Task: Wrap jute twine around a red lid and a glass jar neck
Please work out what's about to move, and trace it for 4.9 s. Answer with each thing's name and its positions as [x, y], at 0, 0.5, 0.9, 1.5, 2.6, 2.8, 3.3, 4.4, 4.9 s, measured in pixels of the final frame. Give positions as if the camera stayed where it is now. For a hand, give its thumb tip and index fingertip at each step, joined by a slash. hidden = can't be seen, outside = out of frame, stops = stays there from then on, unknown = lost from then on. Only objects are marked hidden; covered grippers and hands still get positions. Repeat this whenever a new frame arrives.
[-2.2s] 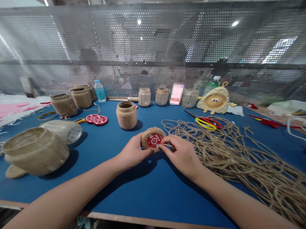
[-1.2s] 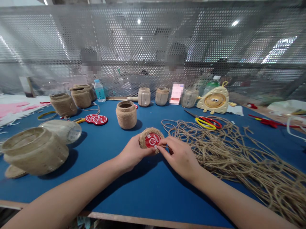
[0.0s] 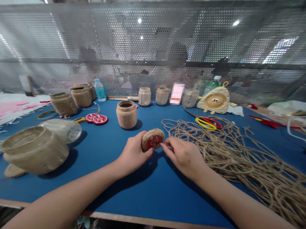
red lid wrapped in jute twine: [153, 140] [154, 142] [154, 142] [158, 157] [156, 152] [155, 151] [155, 150] [154, 154] [153, 148]
left hand: [153, 148]/[155, 139] [153, 150]/[155, 142] [161, 153]/[158, 138] [162, 150]/[161, 151] [159, 144]/[159, 146] [161, 144]/[160, 146] [160, 148]/[158, 145] [161, 145]/[155, 148] [157, 138]/[155, 141]
right hand: [163, 144]/[166, 147] [162, 143]/[166, 145] [164, 141]/[161, 135] [163, 145]/[161, 140] [161, 151]/[157, 145] [156, 154]/[156, 144] [152, 162]/[154, 142] [161, 145]/[156, 142] [160, 147]/[156, 140]

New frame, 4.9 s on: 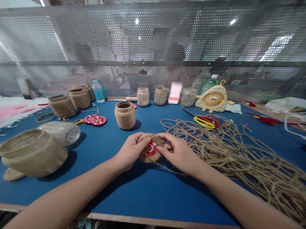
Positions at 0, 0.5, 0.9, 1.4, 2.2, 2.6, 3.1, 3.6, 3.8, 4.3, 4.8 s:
red lid wrapped in jute twine: [151, 148] [151, 150] [152, 149] [154, 144] [157, 150] [157, 148] [156, 147] [156, 139] [156, 138] [148, 131] [155, 140]
left hand: [154, 138]/[153, 141] [156, 139]/[154, 142] [155, 137]/[155, 139] [152, 134]/[151, 135] [156, 143]/[156, 141] [155, 142]/[157, 139] [154, 139]/[156, 139] [154, 136]/[153, 136] [155, 137]/[153, 138] [148, 130]/[147, 131] [157, 139]/[154, 140]
right hand: [158, 147]/[154, 139] [156, 147]/[154, 139] [158, 143]/[152, 137] [161, 141]/[156, 133] [160, 140]/[156, 139] [163, 138]/[158, 137] [162, 137]/[157, 136] [162, 137]/[158, 132] [162, 136]/[158, 133] [156, 150]/[158, 145] [163, 141]/[161, 143]

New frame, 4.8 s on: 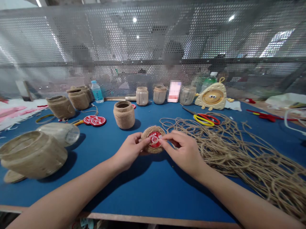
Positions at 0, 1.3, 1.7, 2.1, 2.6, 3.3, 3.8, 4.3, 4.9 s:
left hand: [155, 138]/[153, 139] [159, 147]/[153, 139] [155, 144]/[149, 137] [156, 147]/[149, 141] [155, 146]/[149, 140] [157, 141]/[154, 127] [155, 142]/[153, 129] [156, 144]/[155, 134] [154, 146]/[154, 134]
right hand: [162, 140]/[160, 142] [157, 147]/[156, 149] [158, 143]/[159, 145] [159, 143]/[161, 146] [158, 142]/[166, 130] [155, 144]/[163, 128] [162, 142]/[158, 142] [163, 146]/[155, 148] [160, 145]/[154, 145]

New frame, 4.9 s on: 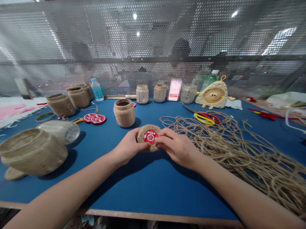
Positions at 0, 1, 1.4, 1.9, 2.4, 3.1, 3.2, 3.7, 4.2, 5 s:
red lid wrapped in jute twine: [150, 137] [151, 140] [151, 139] [151, 138] [151, 139] [153, 141] [154, 142] [155, 142] stops
left hand: [154, 144]/[154, 132] [154, 148]/[154, 135] [154, 147]/[153, 133] [152, 146]/[152, 132] [152, 147]/[153, 133] [159, 151]/[154, 138] [160, 152]/[155, 138] [159, 152]/[155, 139] [158, 154]/[156, 142] [166, 157]/[156, 142]
right hand: [160, 143]/[155, 144] [158, 144]/[156, 143] [159, 144]/[156, 142] [161, 142]/[158, 139] [163, 141]/[159, 141] [164, 141]/[158, 141] [164, 141]/[159, 141] [165, 140]/[160, 140] [165, 141]/[160, 141] [163, 142]/[158, 141]

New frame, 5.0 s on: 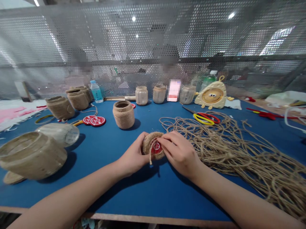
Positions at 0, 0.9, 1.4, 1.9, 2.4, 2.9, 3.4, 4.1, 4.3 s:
red lid wrapped in jute twine: [155, 146] [156, 150] [153, 146] [154, 144] [155, 140] [153, 137] stops
left hand: [165, 158]/[155, 143] [155, 143]/[157, 143] [156, 138]/[156, 139] [153, 137]/[155, 136] [154, 138]/[153, 140] [154, 137]/[153, 138] [155, 142]/[154, 140] [157, 142]/[155, 136] [157, 141]/[155, 136]
right hand: [162, 143]/[157, 143] [160, 138]/[155, 136] [157, 142]/[156, 133] [159, 139]/[155, 132] [162, 135]/[158, 128] [155, 152]/[153, 150] [158, 145]/[154, 146] [157, 142]/[156, 143] [159, 141]/[157, 143]

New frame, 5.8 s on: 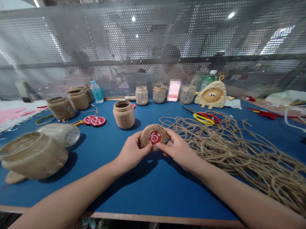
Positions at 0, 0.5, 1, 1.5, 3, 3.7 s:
red lid wrapped in jute twine: [154, 137] [154, 137] [154, 137] [155, 142] [159, 132] [155, 136]
left hand: [155, 144]/[154, 134] [155, 137]/[156, 135] [155, 137]/[156, 133] [153, 137]/[154, 138] [153, 135]/[153, 135] [153, 135]/[151, 137]
right hand: [156, 143]/[156, 133] [157, 138]/[155, 134] [158, 137]/[154, 134] [159, 138]/[157, 138] [163, 130]/[162, 132] [155, 140]/[158, 129]

